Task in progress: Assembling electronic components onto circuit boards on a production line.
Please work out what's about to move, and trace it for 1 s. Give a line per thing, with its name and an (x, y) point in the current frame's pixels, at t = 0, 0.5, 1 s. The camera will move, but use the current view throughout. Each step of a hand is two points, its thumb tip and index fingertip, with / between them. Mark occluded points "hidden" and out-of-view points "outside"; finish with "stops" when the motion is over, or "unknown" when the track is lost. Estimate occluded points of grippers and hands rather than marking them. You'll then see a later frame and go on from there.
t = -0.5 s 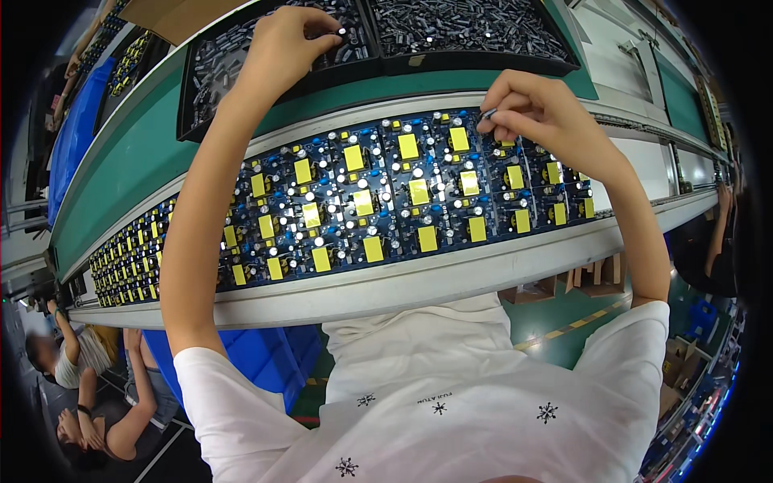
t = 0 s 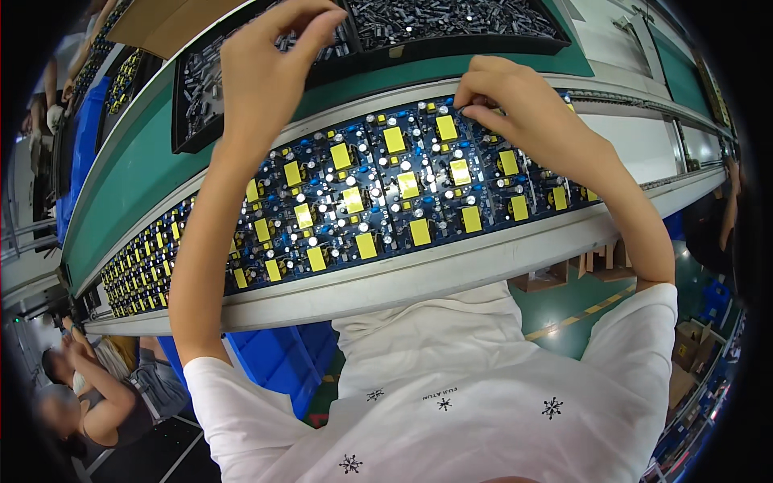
small black cylindrical capacitor: (342, 13) (392, 105) (402, 95)
left hand: (323, 25)/(325, 15) (378, 108)/(383, 89) (395, 100)/(395, 87)
right hand: (469, 106)/(471, 100) (466, 103)/(468, 96) (463, 97)/(462, 81)

